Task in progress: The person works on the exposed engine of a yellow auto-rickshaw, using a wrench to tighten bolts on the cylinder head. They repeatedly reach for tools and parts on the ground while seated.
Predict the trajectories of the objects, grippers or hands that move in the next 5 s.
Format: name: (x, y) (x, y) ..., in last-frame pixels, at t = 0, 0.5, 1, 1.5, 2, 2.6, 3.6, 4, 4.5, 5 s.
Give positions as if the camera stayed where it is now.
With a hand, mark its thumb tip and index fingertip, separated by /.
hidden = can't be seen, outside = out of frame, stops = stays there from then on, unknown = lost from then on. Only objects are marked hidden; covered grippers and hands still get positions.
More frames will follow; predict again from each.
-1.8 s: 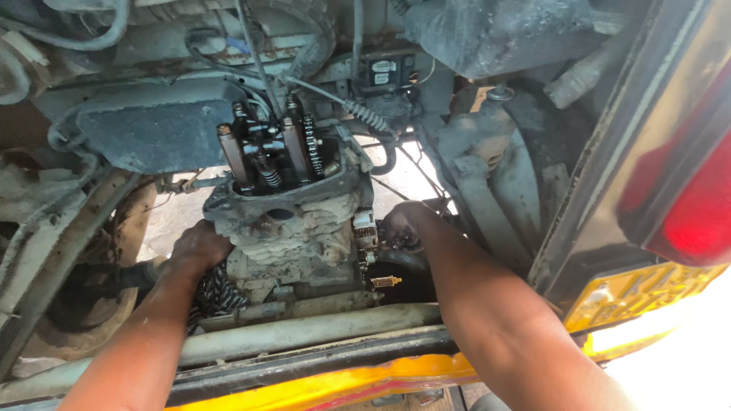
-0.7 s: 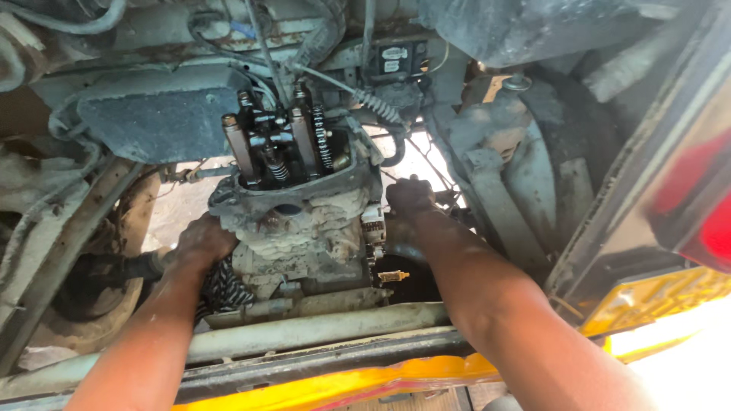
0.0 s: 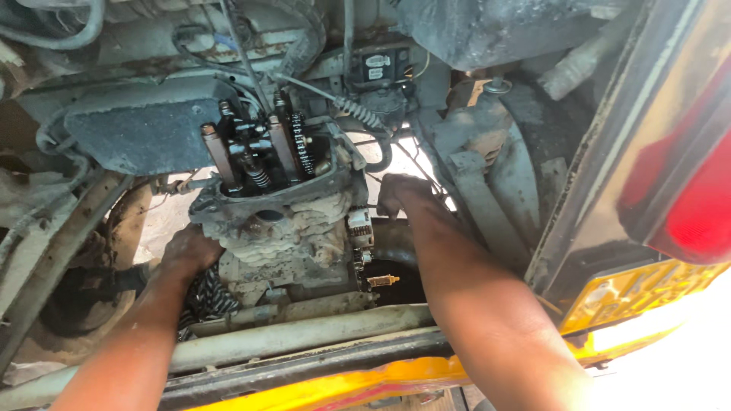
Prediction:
metal wrench: (386, 210) (375, 167) (373, 168) (370, 171) (371, 178) (403, 212) (390, 237) (433, 199) (392, 156) (389, 153)
right hand: (389, 214)/(382, 211) (381, 203)/(386, 202) (380, 200)/(383, 199) (378, 196)/(378, 202) (374, 191)/(371, 199) (377, 200)/(380, 205) (396, 236)/(398, 237) (386, 190)/(390, 188) (384, 186)/(384, 180) (382, 188)/(382, 179)

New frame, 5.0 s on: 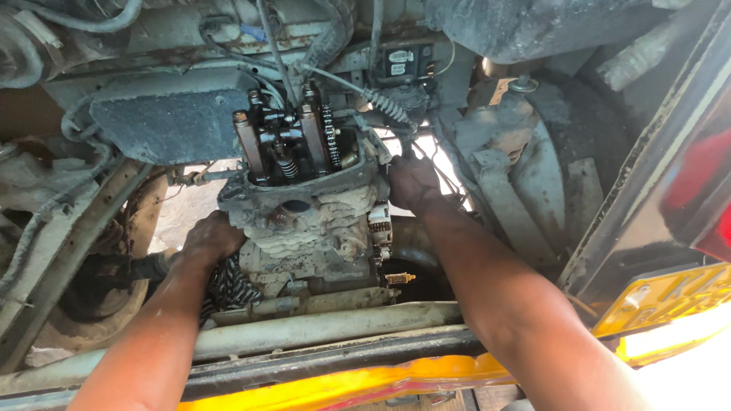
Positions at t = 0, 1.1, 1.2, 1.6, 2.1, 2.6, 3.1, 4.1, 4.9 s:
metal wrench: (407, 151) hidden hidden hidden (401, 220) (407, 207) (402, 196) (414, 236) (405, 147)
right hand: (398, 186)/(398, 177) (410, 238)/(411, 242) (412, 230)/(412, 232) (411, 209)/(415, 206) (395, 210)/(396, 216) (390, 191)/(391, 202) (390, 173)/(393, 187) (403, 230)/(405, 236) (402, 191)/(406, 182)

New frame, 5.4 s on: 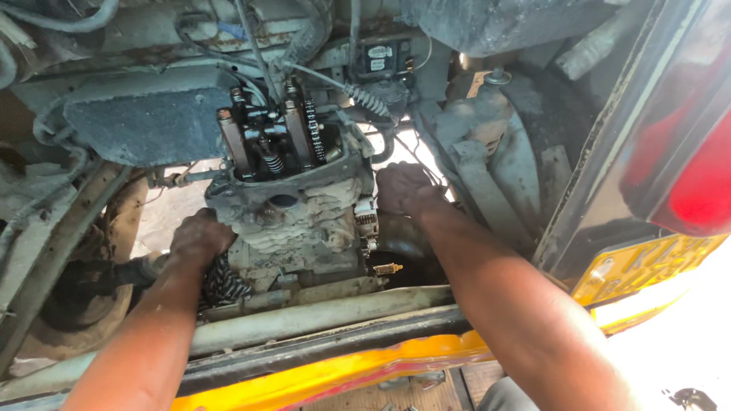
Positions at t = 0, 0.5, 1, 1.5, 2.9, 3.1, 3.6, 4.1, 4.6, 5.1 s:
metal wrench: (393, 169) (398, 194) (404, 220) (394, 226) (392, 210) stops
right hand: (385, 195)/(388, 192) (376, 181)/(374, 169) (380, 213)/(384, 223) (381, 218)/(383, 229) (376, 198)/(378, 205) stops

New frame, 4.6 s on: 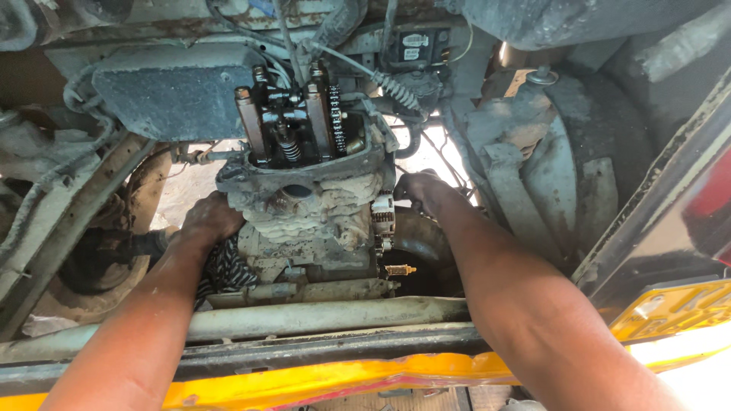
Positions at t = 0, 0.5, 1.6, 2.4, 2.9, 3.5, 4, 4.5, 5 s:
right hand: (398, 193)/(402, 197) (397, 191)/(399, 197) (393, 189)/(394, 192) (395, 192)/(391, 198) (406, 200)/(413, 203) (392, 203)/(391, 207) (390, 198)/(389, 198) (401, 203)/(397, 210) (409, 191)/(410, 189)

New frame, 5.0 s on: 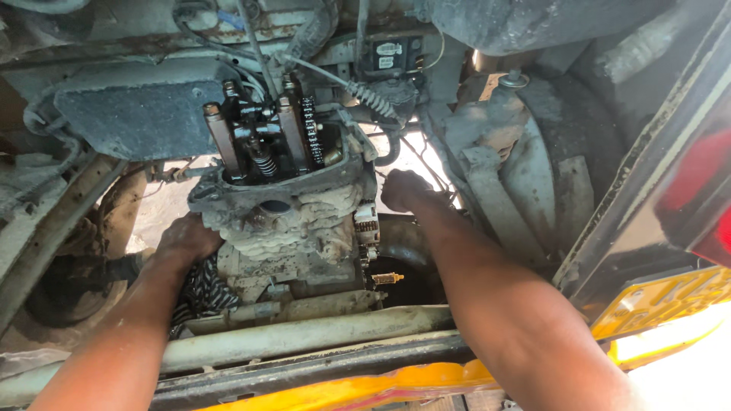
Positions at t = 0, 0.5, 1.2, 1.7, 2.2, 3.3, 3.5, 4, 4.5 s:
right hand: (392, 198)/(394, 195) (378, 203)/(392, 209) (387, 213)/(390, 212) (382, 202)/(379, 205) stops

